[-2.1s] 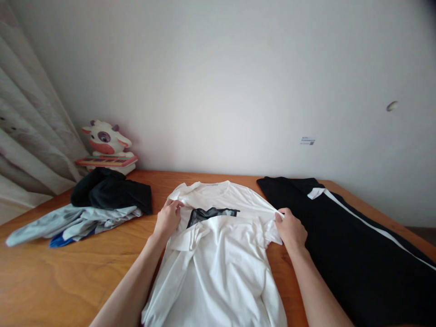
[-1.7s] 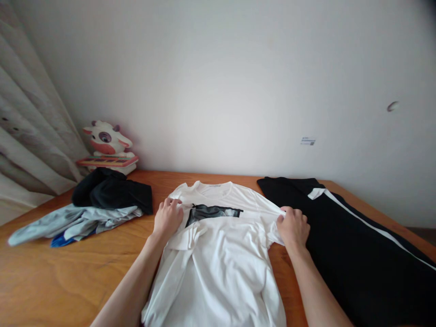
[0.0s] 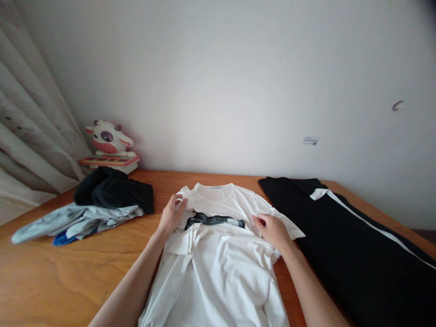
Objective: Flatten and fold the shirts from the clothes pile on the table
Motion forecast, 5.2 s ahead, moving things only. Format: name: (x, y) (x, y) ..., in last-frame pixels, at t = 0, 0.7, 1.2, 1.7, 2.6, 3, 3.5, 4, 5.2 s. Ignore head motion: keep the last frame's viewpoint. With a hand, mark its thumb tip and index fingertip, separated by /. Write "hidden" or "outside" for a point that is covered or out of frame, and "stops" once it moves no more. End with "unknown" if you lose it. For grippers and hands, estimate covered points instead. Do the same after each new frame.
left hand: (185, 202)/(185, 199) (188, 208)/(185, 209) (155, 192)/(155, 194) (191, 206)/(192, 201) (194, 209)/(191, 211) (195, 214)/(200, 210) (196, 210)/(194, 215) (206, 211)/(198, 205) (211, 192)/(203, 190)
right hand: (253, 217)/(260, 230) (252, 217)/(259, 230) (252, 217)/(259, 230) (254, 217)/(254, 212) (263, 212)/(268, 221) (249, 220)/(245, 215) (246, 222)/(244, 218) (235, 219)/(241, 207) (227, 203)/(237, 196)

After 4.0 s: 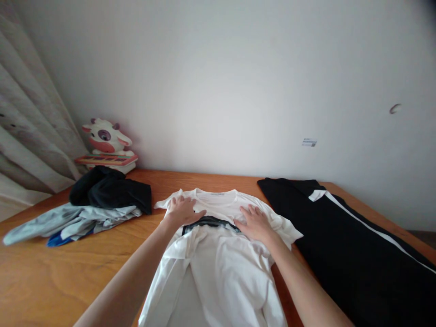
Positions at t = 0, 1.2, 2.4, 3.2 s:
left hand: (205, 213)/(197, 206) (211, 193)/(202, 191) (165, 274)/(175, 247) (165, 272)/(176, 252)
right hand: (235, 220)/(240, 208) (226, 205)/(236, 197) (231, 202)/(238, 196) (286, 317)/(288, 292)

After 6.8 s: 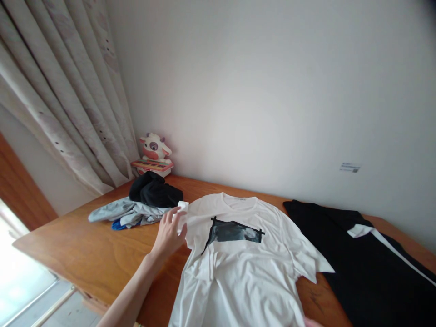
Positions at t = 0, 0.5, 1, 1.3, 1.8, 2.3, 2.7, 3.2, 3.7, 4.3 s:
white T-shirt with dark print: (237, 256) (238, 259) (237, 266) stops
left hand: (183, 226)/(187, 218) (177, 317)/(194, 309) (198, 245)/(200, 241) (182, 223)/(172, 226) (177, 221)/(171, 219) (187, 240)/(199, 225) (187, 235)/(182, 238) (192, 240)/(192, 240) (192, 243)/(192, 241) (198, 244)/(194, 241)

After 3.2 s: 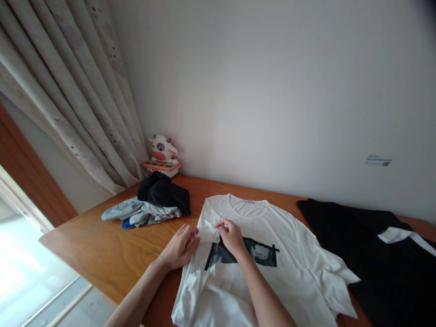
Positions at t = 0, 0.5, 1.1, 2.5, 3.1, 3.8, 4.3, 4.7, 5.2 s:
left hand: (197, 240)/(197, 240) (197, 244)/(197, 241) (203, 244)/(199, 241) (203, 248)/(202, 246) (203, 258)/(205, 247) (198, 261)/(205, 251) (195, 259)/(202, 253) (190, 246)/(196, 238) (187, 253)/(192, 249)
right hand: (222, 227)/(218, 228) (225, 225)/(221, 222) (230, 228)/(227, 222) (230, 231)/(226, 229) (232, 233)/(226, 230) (236, 226)/(233, 221) (239, 226)/(236, 224) (234, 227)/(232, 221) (241, 223)/(241, 219)

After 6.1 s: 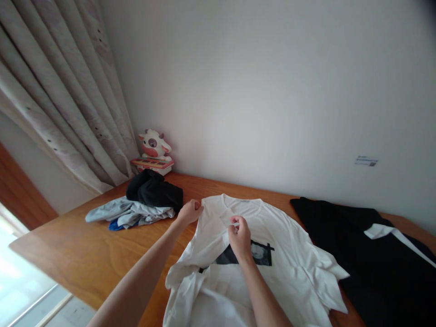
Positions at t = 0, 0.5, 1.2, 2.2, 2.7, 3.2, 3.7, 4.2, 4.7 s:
white T-shirt with dark print: (237, 267) (237, 266) (237, 263) (238, 263) (239, 260) (238, 258) (239, 258) (244, 266) (238, 268)
left hand: (201, 207)/(200, 207) (200, 195)/(202, 195) (208, 240)/(208, 221) (205, 215)/(210, 212) (220, 216)/(218, 205) (219, 212)/(220, 206) (226, 217)/(228, 217) (247, 277)/(248, 284) (294, 271)/(298, 268)
right hand: (233, 226)/(231, 220) (230, 221)/(227, 215) (234, 222)/(232, 216) (191, 257)/(194, 254) (201, 247)/(202, 256) (208, 227)/(205, 242) (232, 215)/(226, 239) (296, 285)/(296, 289) (329, 261)/(332, 254)

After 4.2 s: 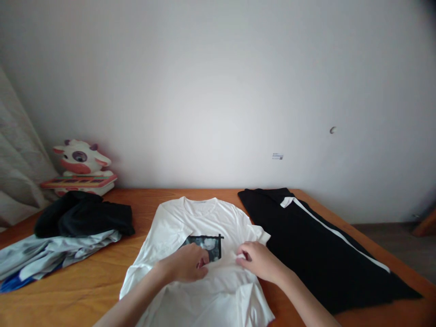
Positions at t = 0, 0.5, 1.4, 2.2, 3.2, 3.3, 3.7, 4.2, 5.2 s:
white T-shirt with dark print: (198, 263) (196, 268) (199, 268) (195, 272) stops
left hand: (201, 271)/(202, 277) (237, 250)/(241, 246) (247, 251)/(245, 239) (226, 240)/(216, 216) (229, 251)/(229, 239) (238, 275)/(236, 258) (236, 271)/(244, 264) (241, 266)/(243, 245) (233, 254)/(225, 234)
right hand: (239, 260)/(239, 263) (259, 233)/(262, 228) (261, 218)/(263, 221) (240, 234)/(238, 227) (239, 233)/(238, 228) (240, 233)/(238, 228) (240, 233)/(238, 229) (233, 227)/(230, 217) (233, 221)/(233, 213)

